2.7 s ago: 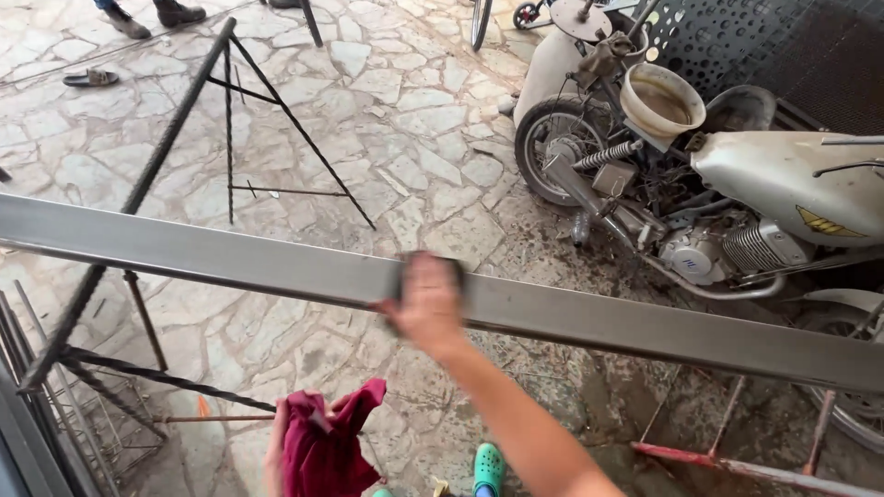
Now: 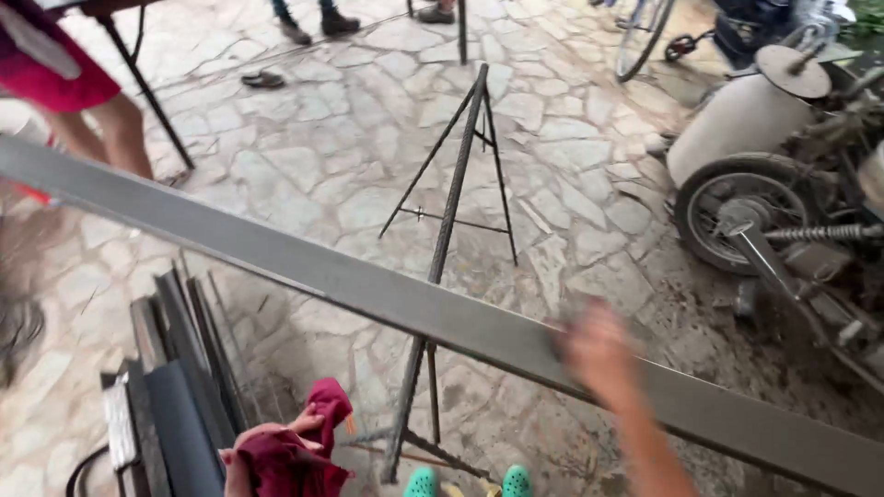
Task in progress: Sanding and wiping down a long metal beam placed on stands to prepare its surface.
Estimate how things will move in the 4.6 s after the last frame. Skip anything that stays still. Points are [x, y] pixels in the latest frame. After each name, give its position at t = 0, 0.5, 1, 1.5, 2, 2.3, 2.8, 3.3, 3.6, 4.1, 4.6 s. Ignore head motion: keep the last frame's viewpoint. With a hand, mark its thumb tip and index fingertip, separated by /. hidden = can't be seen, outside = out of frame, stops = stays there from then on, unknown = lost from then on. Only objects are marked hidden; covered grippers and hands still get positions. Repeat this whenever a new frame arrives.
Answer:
dark sanding pad: [591, 348] [488, 328] [651, 367] [705, 399] [865, 461] [820, 431] [800, 434] [830, 446] [841, 426] [813, 417] [843, 458]
maroon cloth rag: hidden hidden [425, 359] [554, 336] [547, 341] [535, 340] [545, 335] [550, 338] [551, 342] [550, 333] [547, 340]
right hand: [564, 334]/[574, 325] [450, 337]/[496, 298] [605, 360]/[657, 341] [650, 391]/[714, 359] [795, 437]/[883, 427] [770, 411]/[819, 393] [748, 409]/[825, 408] [761, 415]/[835, 413] [788, 387]/[863, 395] [773, 398]/[827, 390] [783, 425]/[865, 418]

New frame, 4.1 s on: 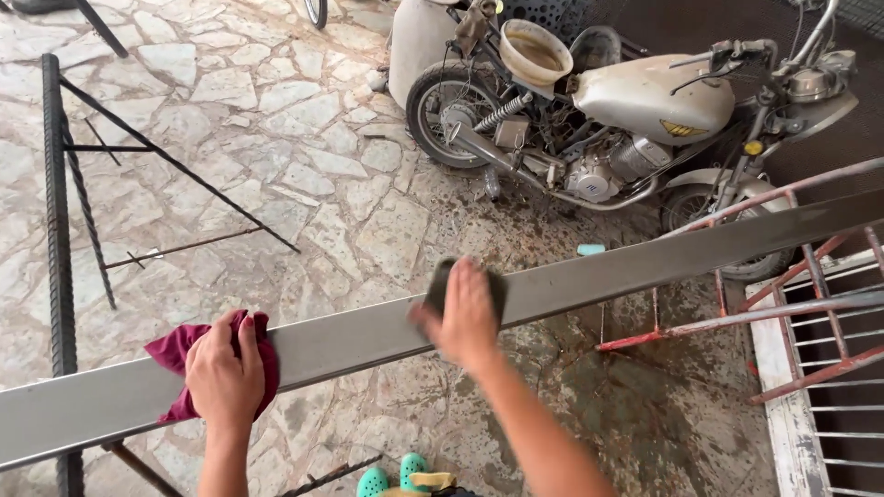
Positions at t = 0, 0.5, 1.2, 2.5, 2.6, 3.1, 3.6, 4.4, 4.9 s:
dark sanding pad: [466, 295] [503, 310] [593, 265] [561, 275] [561, 292] [595, 261] [564, 270] [582, 282] [558, 261]
maroon cloth rag: [218, 364] [222, 372] [214, 370] [355, 339] stops
left hand: [247, 325]/[243, 316] [246, 328]/[240, 319] [254, 316]/[218, 332] [381, 292]/[348, 295] [382, 291]/[349, 294] [379, 291]/[351, 295] stops
right hand: [431, 300]/[471, 266] [460, 311]/[507, 269] [542, 271]/[578, 235] [527, 297]/[550, 244] [532, 317]/[546, 258] [559, 280]/[568, 234] [540, 299]/[547, 245] [551, 308]/[562, 252] [529, 280]/[539, 236]

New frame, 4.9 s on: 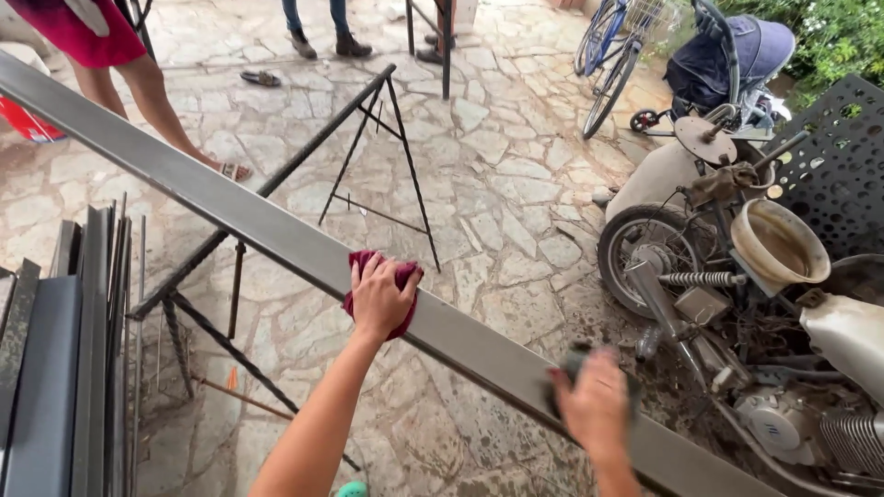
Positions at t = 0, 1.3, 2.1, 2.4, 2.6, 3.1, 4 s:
dark sanding pad: [594, 388] [634, 428] [634, 423] [643, 422] [641, 438] [626, 419] [658, 449]
right hand: [549, 375]/[597, 355] [583, 400]/[641, 390] [594, 395]/[651, 392] [603, 394]/[658, 390] [600, 408]/[659, 403] [586, 392]/[643, 385] [605, 412]/[669, 409]

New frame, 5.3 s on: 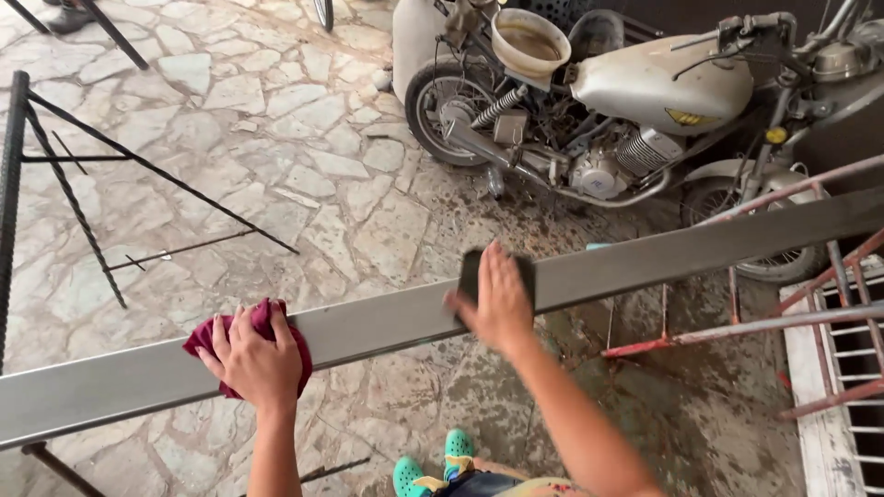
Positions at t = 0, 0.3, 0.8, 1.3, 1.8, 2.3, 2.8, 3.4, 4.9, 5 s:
dark sanding pad: [496, 287] [540, 268] [524, 295] [595, 286] [665, 259] [640, 253] [641, 280] [648, 253] [607, 259] [578, 283]
maroon cloth rag: [253, 349] [251, 352] [251, 353] [366, 334] [423, 319] [423, 318] [430, 317] [426, 316] [431, 309] [431, 310]
left hand: [278, 313]/[251, 313] [276, 312]/[250, 314] [276, 313]/[246, 316] [396, 295]/[365, 291] [452, 286]/[425, 280] [450, 282]/[421, 282] [452, 278]/[424, 282] [448, 279]/[424, 281] [457, 277]/[433, 276] [457, 278]/[433, 277]
right hand: [455, 300]/[493, 250] [487, 275]/[532, 235] [487, 310]/[514, 256] [553, 304]/[574, 257] [603, 267]/[634, 231] [595, 275]/[625, 228] [605, 303]/[621, 252] [599, 264]/[628, 225] [555, 282]/[584, 233] [539, 311]/[561, 255]

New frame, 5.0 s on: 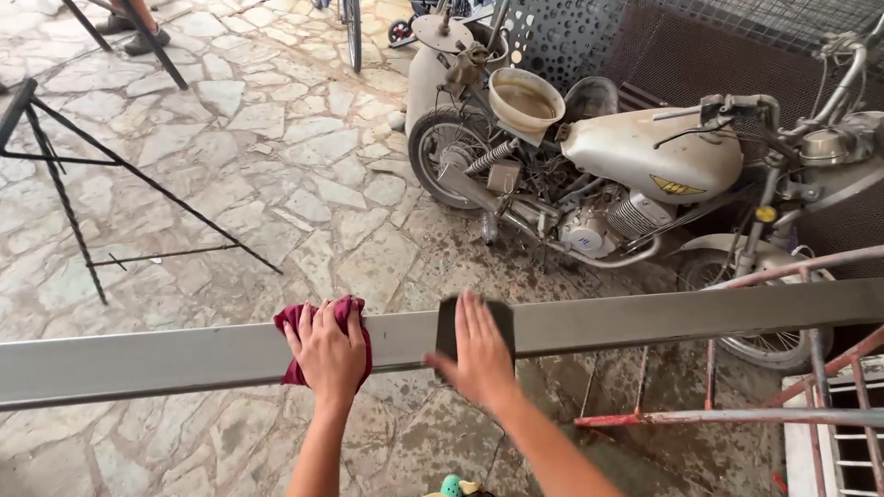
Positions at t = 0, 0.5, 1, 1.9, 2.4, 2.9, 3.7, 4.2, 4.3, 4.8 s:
dark sanding pad: [475, 334] [535, 336] [588, 321] [617, 307] [639, 333] [674, 318] [674, 309] [607, 307] [589, 332] [626, 323]
maroon cloth rag: [325, 341] [325, 344] [323, 345] [459, 333] [495, 332] [495, 331] stops
left hand: [357, 312]/[337, 308] [359, 313]/[339, 309] [359, 311]/[318, 312] [494, 304]/[465, 300] [530, 304]/[503, 298] [528, 301]/[503, 300] stops
right hand: [427, 357]/[465, 302] [481, 344]/[524, 302] [529, 318]/[573, 288] [576, 326]/[597, 281] [590, 354]/[635, 298] [625, 327]/[653, 287] [617, 313]/[645, 278] [577, 317]/[597, 278] [565, 347]/[576, 297] [579, 343]/[604, 298]

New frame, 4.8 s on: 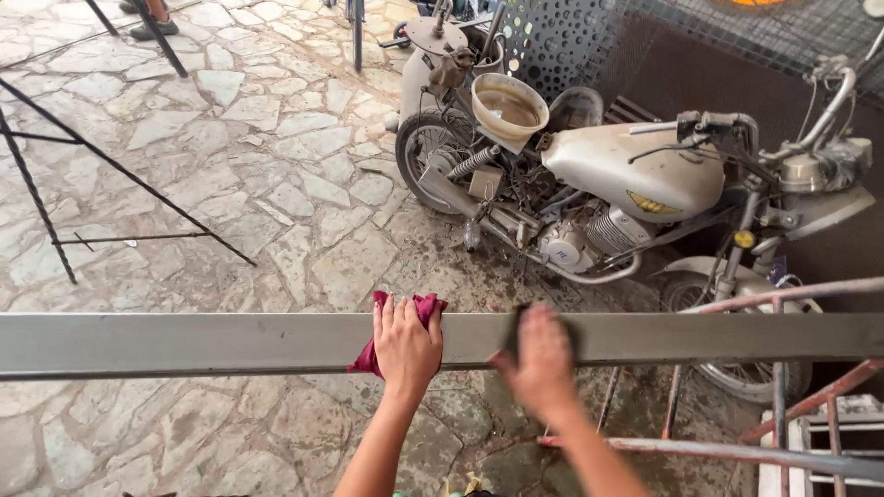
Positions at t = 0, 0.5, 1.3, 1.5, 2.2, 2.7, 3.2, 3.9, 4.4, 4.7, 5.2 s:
dark sanding pad: [541, 340] [569, 334] [588, 330] [521, 347] [585, 329] [566, 356] [600, 332] [567, 344] [629, 331] [568, 348] [639, 342]
right hand: [488, 357]/[526, 311] [511, 321]/[551, 296] [524, 323]/[573, 294] [477, 354]/[518, 308] [544, 350]/[569, 303] [528, 370]/[557, 315] [550, 345]/[577, 302] [519, 357]/[553, 311] [570, 328]/[609, 297] [521, 362]/[555, 314] [583, 335]/[627, 305]

